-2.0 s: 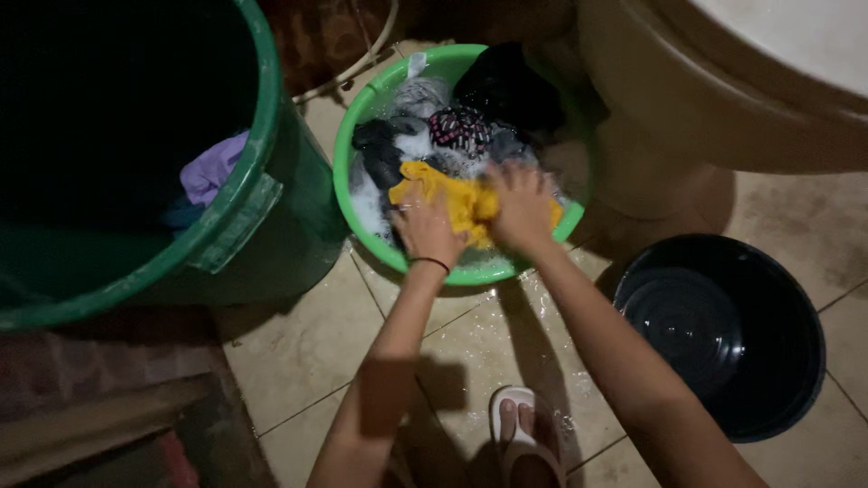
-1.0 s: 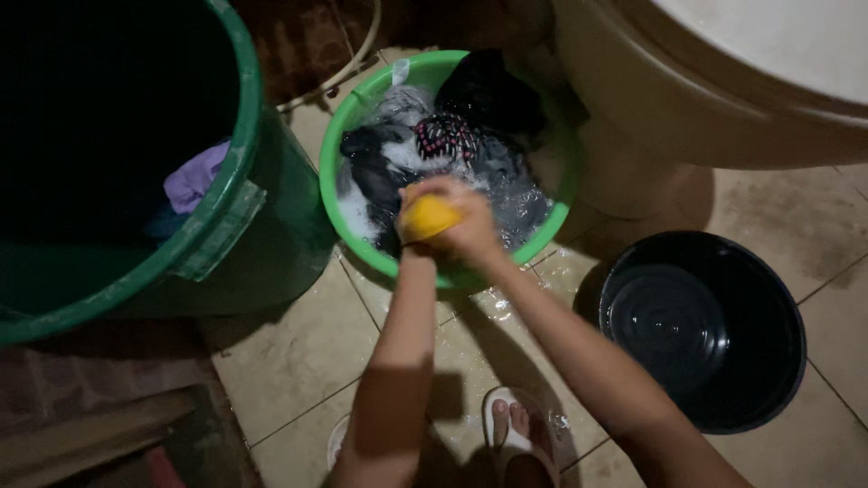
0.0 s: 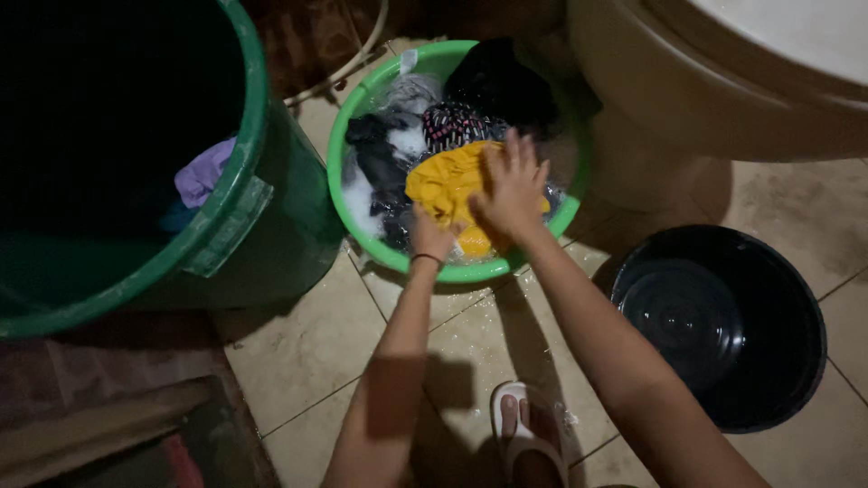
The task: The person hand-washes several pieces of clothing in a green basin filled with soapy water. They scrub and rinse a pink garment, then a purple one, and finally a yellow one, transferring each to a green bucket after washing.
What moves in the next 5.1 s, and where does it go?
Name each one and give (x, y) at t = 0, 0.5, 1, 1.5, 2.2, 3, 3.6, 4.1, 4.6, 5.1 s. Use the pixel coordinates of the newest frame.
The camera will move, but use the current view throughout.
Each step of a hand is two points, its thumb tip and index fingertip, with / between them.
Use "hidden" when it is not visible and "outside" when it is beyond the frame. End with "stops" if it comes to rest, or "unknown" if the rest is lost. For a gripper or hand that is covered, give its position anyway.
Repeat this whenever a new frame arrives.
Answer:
yellow garment: (458, 190) (457, 198) (484, 132) (439, 203) (470, 207) (471, 149) (439, 214) (472, 201) (470, 196) (463, 199)
left hand: (462, 215)/(432, 199) (457, 214)/(446, 204) (439, 110)/(456, 93) (435, 185)/(451, 177) (443, 207)/(423, 209) (433, 129)/(446, 110) (448, 205)/(440, 212) (438, 192)/(434, 208) (454, 233)/(450, 221) (455, 186)/(456, 182)
right hand: (477, 197)/(496, 143) (470, 232)/(471, 192) (517, 183)/(509, 167) (424, 212)/(425, 199) (505, 178)/(528, 144) (508, 188)/(506, 170) (419, 233)/(422, 217) (510, 175)/(511, 158) (472, 245)/(470, 232) (457, 204)/(463, 187)

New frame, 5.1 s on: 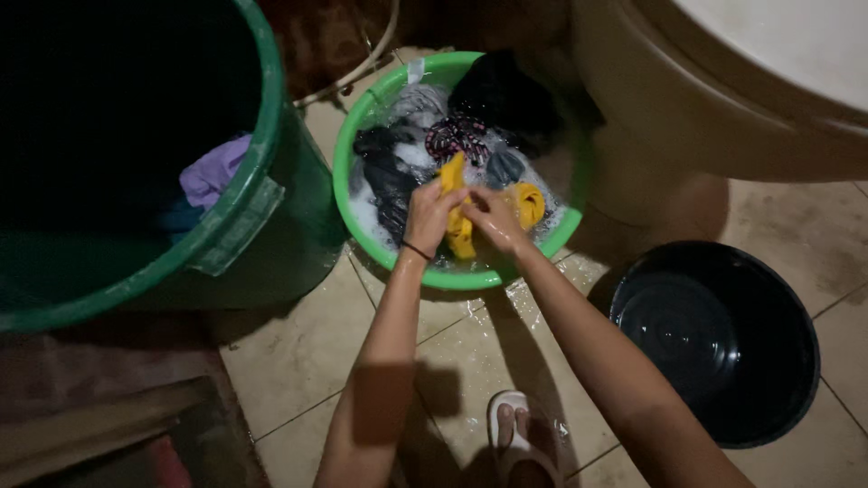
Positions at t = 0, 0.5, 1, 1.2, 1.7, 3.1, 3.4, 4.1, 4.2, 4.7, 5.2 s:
yellow garment: (468, 207) (472, 209) (472, 228) (479, 198) (445, 182) (433, 218) (462, 200) (467, 188) (464, 190) (457, 209) (431, 165)
left hand: (461, 195)/(462, 190) (416, 196)/(438, 185) (470, 188)/(463, 193) (474, 185)/(426, 167) (475, 243)/(468, 208) (419, 192)/(453, 181) (445, 193)/(468, 187) (367, 190)/(394, 176) (430, 205)/(418, 188) (441, 225)/(435, 224) (366, 141)/(385, 128)
right hand: (462, 211)/(468, 195) (449, 214)/(443, 216) (473, 160)/(477, 177) (506, 169)/(517, 164) (479, 220)/(478, 208) (416, 232)/(415, 218) (463, 179)/(461, 175) (544, 167)/(550, 149) (524, 189)/(535, 159) (491, 248)/(484, 208) (495, 198)/(498, 175)

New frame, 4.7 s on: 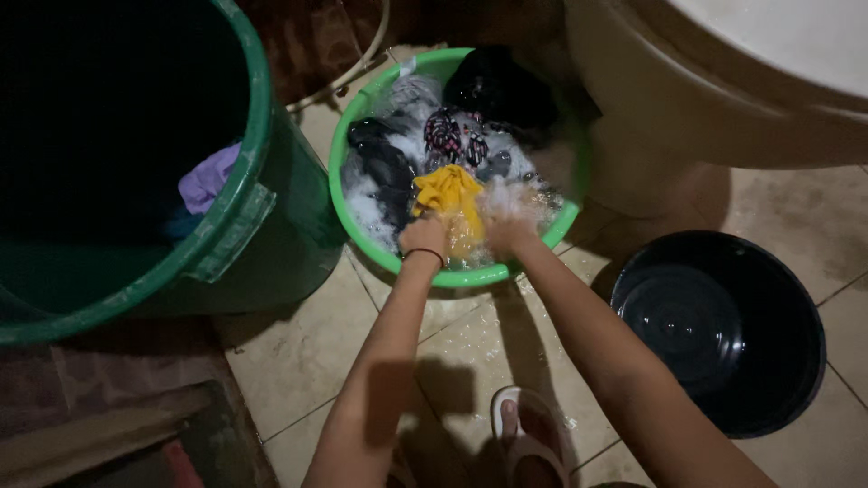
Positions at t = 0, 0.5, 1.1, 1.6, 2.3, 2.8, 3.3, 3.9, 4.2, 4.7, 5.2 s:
yellow garment: (452, 203) (421, 160) (445, 204) (460, 217) (447, 216) (451, 175) (439, 218) (453, 197) (444, 176) (438, 203) (437, 205)
left hand: (436, 220)/(430, 219) (353, 138)/(372, 124) (439, 188)/(448, 175) (433, 202)/(434, 219) (451, 223)/(423, 201) (373, 166)/(395, 137) (433, 192)/(452, 179) (385, 182)/(388, 198) (352, 164)/(376, 155) (449, 225)/(444, 218) (440, 241)/(431, 225)
right hand: (487, 242)/(478, 201) (488, 190)/(491, 168) (423, 162)/(430, 158) (467, 178)/(469, 168) (483, 230)/(487, 192) (513, 178)/(506, 170) (428, 185)/(438, 184) (521, 165)/(521, 158) (524, 145)/(504, 126) (469, 240)/(477, 198) (472, 237)/(478, 194)

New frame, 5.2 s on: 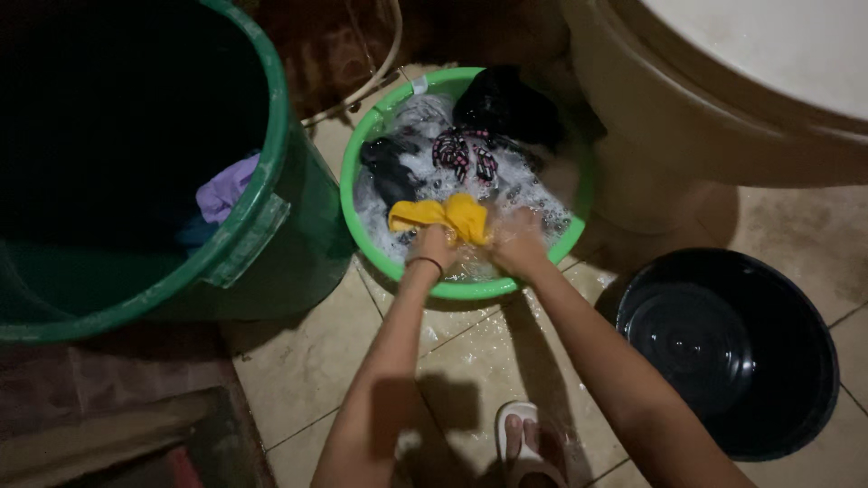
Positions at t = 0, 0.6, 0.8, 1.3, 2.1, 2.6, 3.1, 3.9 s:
yellow garment: (448, 218) (450, 231) (462, 231) (477, 212) (456, 222) (486, 192) (453, 241) (465, 220)
left hand: (450, 253)/(441, 237) (434, 211)/(452, 202) (447, 204)/(461, 196) (407, 202)/(408, 220) (467, 254)/(438, 239) (481, 175)/(479, 155) (436, 220)/(457, 209) (359, 187)/(385, 193)
right hand: (482, 250)/(489, 208) (420, 239)/(420, 229) (448, 197)/(445, 194) (531, 171)/(534, 174) (493, 271)/(494, 215) (492, 237)/(503, 192) (415, 269)/(416, 254) (547, 191)/(526, 170)

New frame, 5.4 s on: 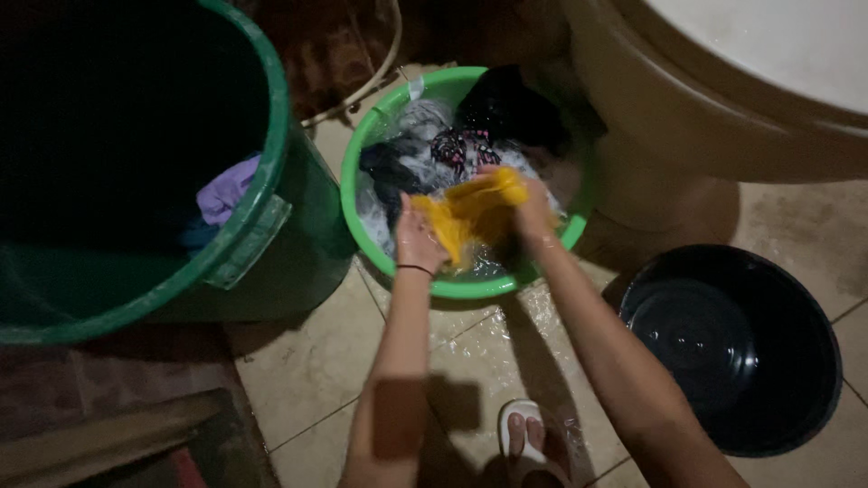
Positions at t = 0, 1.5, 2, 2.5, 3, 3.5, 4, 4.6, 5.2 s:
yellow garment: (472, 211) (481, 203) (471, 216) (475, 217) (467, 228) (492, 224) (479, 203) (469, 219) (450, 228)
left hand: (400, 186)/(434, 179) (459, 238)/(446, 217) (458, 231)/(447, 205) (407, 190)/(425, 178) (456, 215)/(469, 210) (441, 238)/(422, 216) (466, 241)/(428, 196) (424, 232)/(420, 211) (438, 205)/(450, 200)
right hand: (500, 175)/(482, 175) (505, 227)/(531, 172) (502, 247)/(500, 226) (497, 194)/(495, 190) (456, 184)/(455, 193) (570, 162)/(574, 189) (488, 231)/(510, 181) (517, 204)/(516, 188) (420, 219)/(421, 231)

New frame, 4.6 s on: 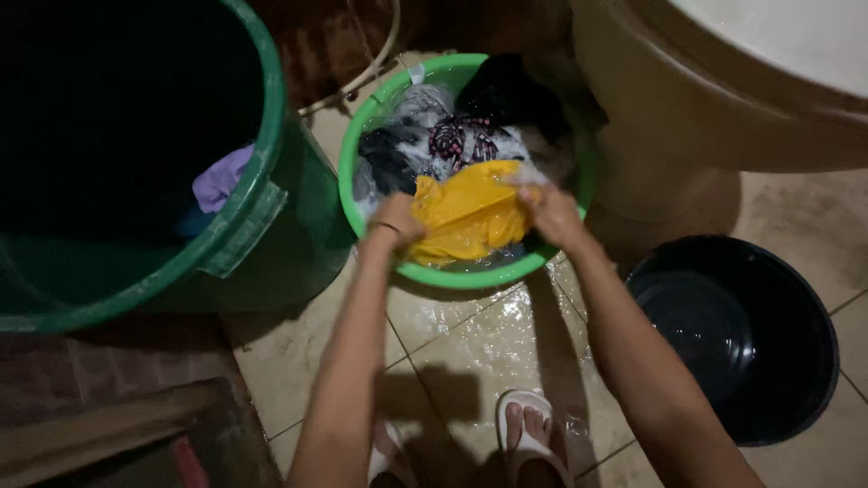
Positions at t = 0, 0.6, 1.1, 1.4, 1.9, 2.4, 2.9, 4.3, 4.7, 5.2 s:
yellow garment: (468, 211) (448, 221) (483, 226) (458, 203) (456, 206) (470, 192) (473, 229) (462, 219) (463, 192) (447, 224)
left hand: (422, 225)/(418, 203) (436, 198)/(449, 193) (454, 201)/(463, 203) (437, 212)/(385, 195) (459, 252)/(446, 246) (372, 167)/(397, 174) (459, 210)/(455, 222) (438, 202)/(437, 192) (387, 180)/(405, 155) (445, 206)/(460, 194)
right hand: (516, 196)/(515, 180) (418, 212)/(419, 224) (498, 156)/(498, 176) (508, 170)/(519, 153) (482, 235)/(487, 196) (556, 160)/(540, 172) (437, 191)/(434, 202) (468, 252)/(480, 200) (544, 173)/(519, 173) (437, 193)/(439, 193)

